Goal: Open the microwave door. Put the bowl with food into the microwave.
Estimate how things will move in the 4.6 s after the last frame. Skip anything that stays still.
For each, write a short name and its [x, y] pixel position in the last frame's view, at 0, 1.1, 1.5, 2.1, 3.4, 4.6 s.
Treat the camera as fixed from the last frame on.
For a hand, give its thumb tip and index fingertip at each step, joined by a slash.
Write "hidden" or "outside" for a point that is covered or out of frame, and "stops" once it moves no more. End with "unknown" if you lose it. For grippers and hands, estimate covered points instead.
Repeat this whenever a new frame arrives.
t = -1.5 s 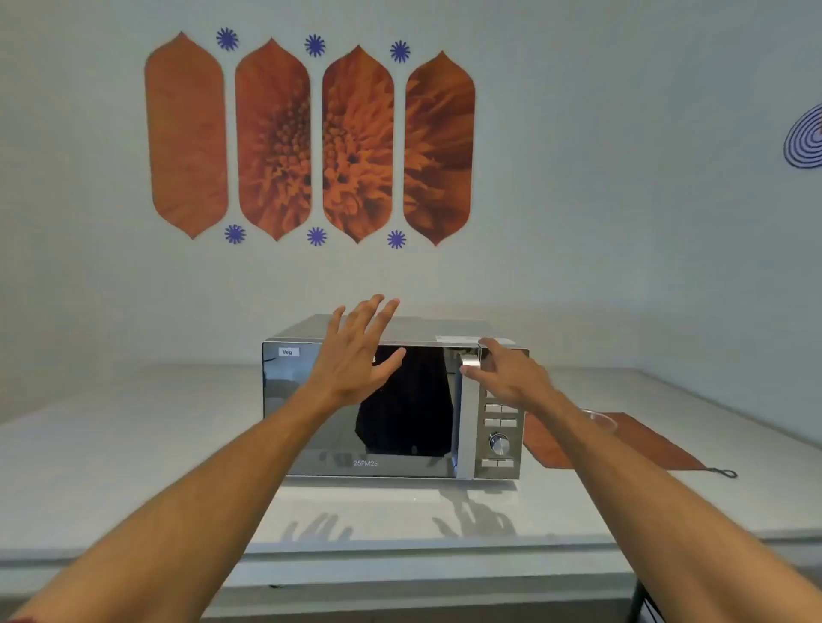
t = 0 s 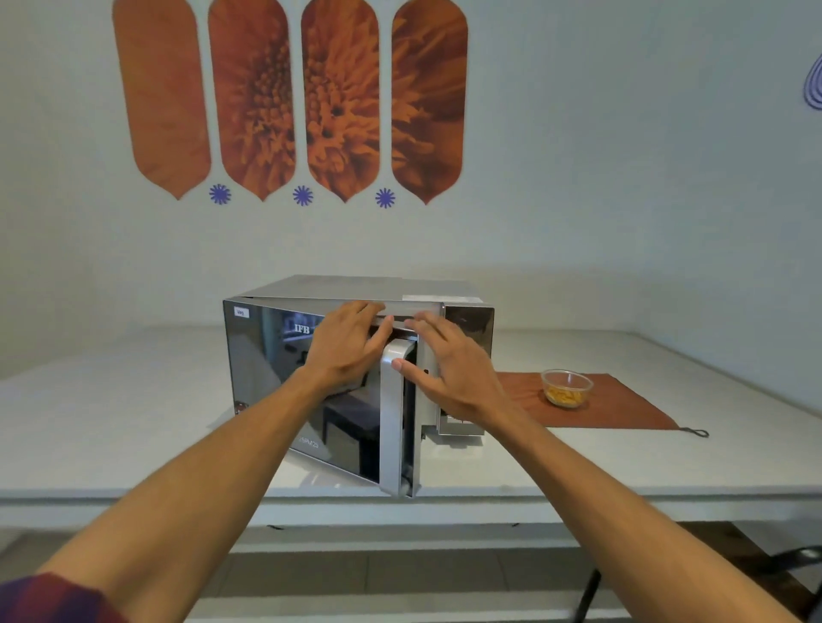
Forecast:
microwave door with silver handle: [315, 389] [236, 452] [196, 457] [179, 431] stops
left hand: [389, 317]/[381, 307] [241, 340]/[216, 365] [179, 341]/[146, 366] [403, 363]/[383, 319] [549, 377]/[535, 373] [545, 373]/[542, 368]
right hand: [396, 357]/[408, 314] [323, 360]/[333, 341] [305, 384]/[325, 356] [433, 391]/[450, 355] [598, 374]/[602, 373] [573, 372]/[572, 371]

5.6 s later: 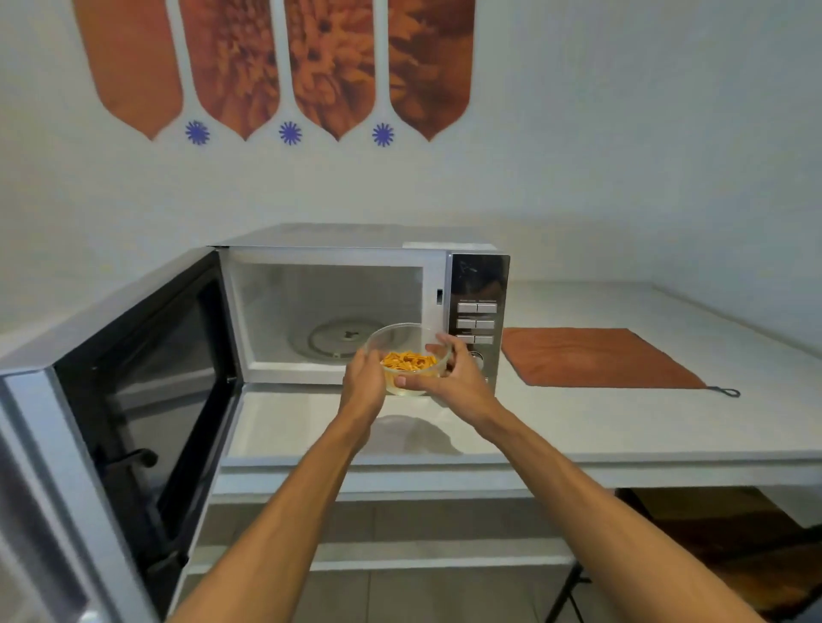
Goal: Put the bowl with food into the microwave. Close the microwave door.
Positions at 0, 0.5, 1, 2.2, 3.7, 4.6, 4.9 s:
microwave door with silver handle: [135, 430] [135, 430] [135, 430] [135, 430] [135, 430] [177, 417] [232, 404]
glass bowl with yellow food: [407, 360] [367, 327] [358, 323] [354, 315] [317, 358] stops
left hand: [375, 350]/[389, 344] [338, 324]/[348, 324] [326, 324]/[332, 327] [326, 320]/[334, 324] [328, 331]/[304, 279] [180, 310]/[160, 338] [240, 295]/[220, 305]
right hand: [396, 384]/[431, 333] [354, 344]/[377, 313] [347, 336]/[366, 323] [341, 324]/[374, 295] [334, 335]/[376, 282] [346, 338]/[378, 263] [336, 331]/[356, 265]

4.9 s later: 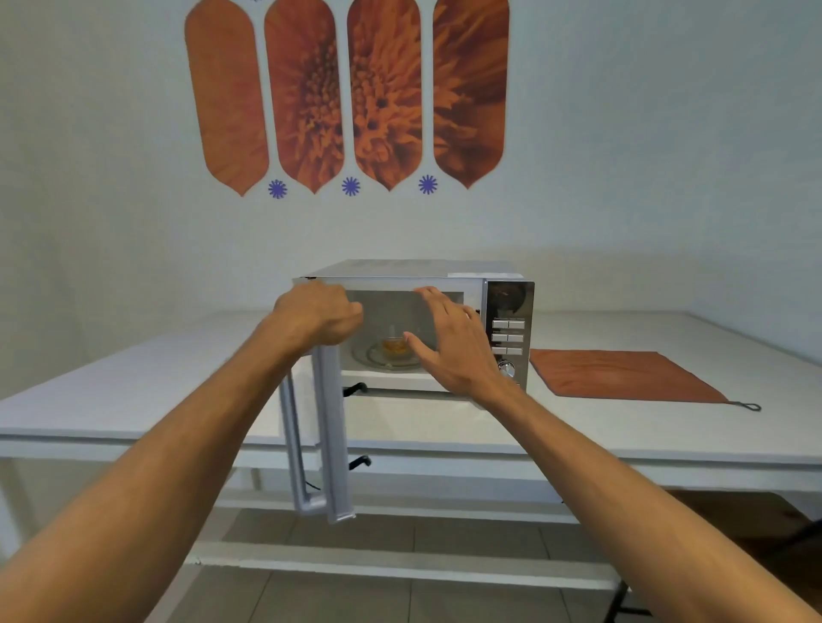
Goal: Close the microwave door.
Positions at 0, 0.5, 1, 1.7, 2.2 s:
microwave door with silver handle: [321, 392] [359, 371] [371, 348] [375, 343] [375, 342]
left hand: [349, 303]/[332, 312] [402, 296]/[402, 298] [430, 322]/[435, 282] [443, 313]/[440, 273] [444, 312]/[441, 272]
right hand: [407, 329]/[420, 286] [417, 332]/[426, 301] [451, 327]/[464, 289] [466, 314]/[472, 285] [469, 310]/[473, 281]

